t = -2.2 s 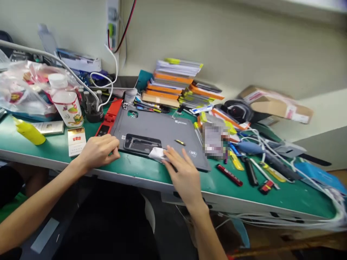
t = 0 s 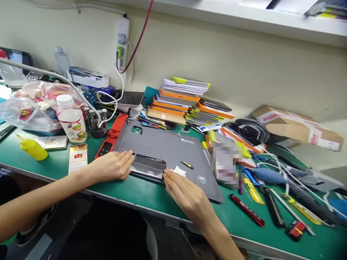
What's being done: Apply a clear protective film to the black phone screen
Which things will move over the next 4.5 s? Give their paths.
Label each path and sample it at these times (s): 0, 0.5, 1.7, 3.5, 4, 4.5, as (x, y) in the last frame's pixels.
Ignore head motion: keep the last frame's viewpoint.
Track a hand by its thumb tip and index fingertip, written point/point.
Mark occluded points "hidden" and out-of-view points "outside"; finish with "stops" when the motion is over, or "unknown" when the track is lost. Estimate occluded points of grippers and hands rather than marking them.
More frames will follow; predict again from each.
right hand: (169, 182)/(159, 176) (170, 180)/(162, 176) (172, 179)/(166, 175) unknown

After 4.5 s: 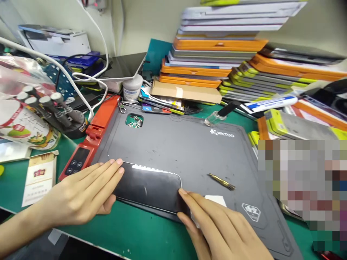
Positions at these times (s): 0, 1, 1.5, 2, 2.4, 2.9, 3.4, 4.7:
white cleaning wipe: (215, 202) (215, 202) (215, 202) (215, 202) (215, 202) (194, 198) (192, 191) (182, 183)

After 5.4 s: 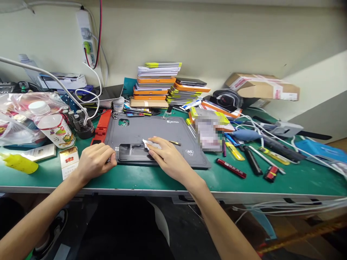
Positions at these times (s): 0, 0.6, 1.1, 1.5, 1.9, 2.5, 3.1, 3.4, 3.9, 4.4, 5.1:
white cleaning wipe: (150, 144) (146, 145) (143, 146) (150, 149) (156, 152) (159, 153) (158, 153) (160, 156) (156, 158) (147, 159) (139, 160)
right hand: (151, 151)/(144, 145) (148, 152)/(140, 148) (147, 152)/(138, 148) (151, 154)/(143, 152) (160, 156)/(152, 156) (163, 160)/(153, 155) (162, 163)/(152, 157) (164, 168)/(153, 161) (160, 167)/(148, 161) (150, 167)/(138, 161) (142, 168)/(132, 162)

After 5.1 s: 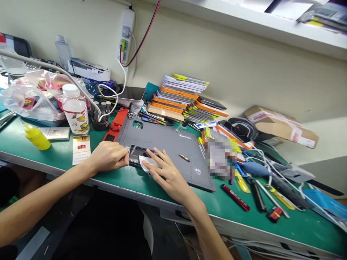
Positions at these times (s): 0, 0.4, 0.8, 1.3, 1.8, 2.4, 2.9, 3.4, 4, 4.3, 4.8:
white cleaning wipe: (146, 162) (134, 159) (152, 163) (165, 167) (168, 169) (165, 163) (155, 153) (129, 152) (151, 152) (126, 152) (161, 167)
left hand: (126, 153)/(121, 158) (126, 152)/(120, 158) (127, 151)/(121, 158) (127, 151)/(120, 158) (126, 155)/(120, 160) (126, 155)/(122, 159) (128, 153)/(128, 152) (123, 147)/(126, 148) (121, 146)/(129, 144) (119, 145)/(129, 139) (128, 149)/(132, 138)
right hand: (151, 171)/(141, 163) (136, 166)/(127, 159) (157, 170)/(147, 162) (170, 175)/(160, 166) (172, 177)/(164, 166) (168, 172)/(161, 162) (152, 162)/(153, 149) (121, 163)/(127, 146) (138, 166)/(149, 149) (116, 166)/(123, 149) (160, 181)/(161, 162)

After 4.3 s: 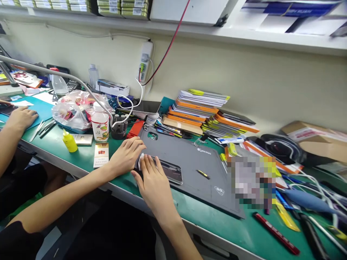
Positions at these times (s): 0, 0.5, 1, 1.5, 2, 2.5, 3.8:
white cleaning wipe: (142, 160) (176, 179) (174, 176) (165, 170) (151, 161) hidden (176, 162)
left hand: (135, 153)/(144, 148) (143, 157)/(148, 147) (149, 172)/(150, 151) (149, 174)/(151, 153) (139, 159)/(148, 149) (137, 157)/(145, 144) (146, 159)/(150, 147)
right hand: (132, 171)/(138, 157) (174, 192)/(176, 173) (167, 189)/(172, 170) (153, 183)/(162, 164) (136, 176)/(149, 158) (131, 169)/(142, 154) (165, 173)/(173, 159)

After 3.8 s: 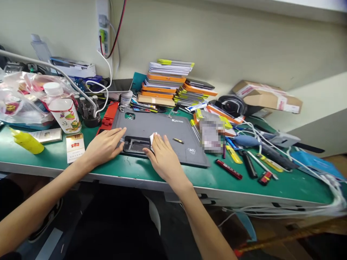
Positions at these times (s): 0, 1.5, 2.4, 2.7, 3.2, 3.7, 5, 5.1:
white cleaning wipe: (153, 138) (152, 145) (149, 142) (163, 148) (165, 147) (175, 144) stops
left hand: (124, 142)/(127, 129) (130, 151)/(131, 130) (129, 149)/(135, 125) (129, 150)/(135, 130) (130, 148)/(133, 129) (135, 151)/(134, 131) (139, 130)/(138, 132) (139, 130)/(139, 132)
right hand: (144, 151)/(150, 135) (142, 161)/(149, 144) (135, 159)/(146, 141) (157, 160)/(161, 145) (167, 158)/(159, 145) (183, 140)/(172, 132) (160, 127)/(161, 131) (159, 127)/(160, 132)

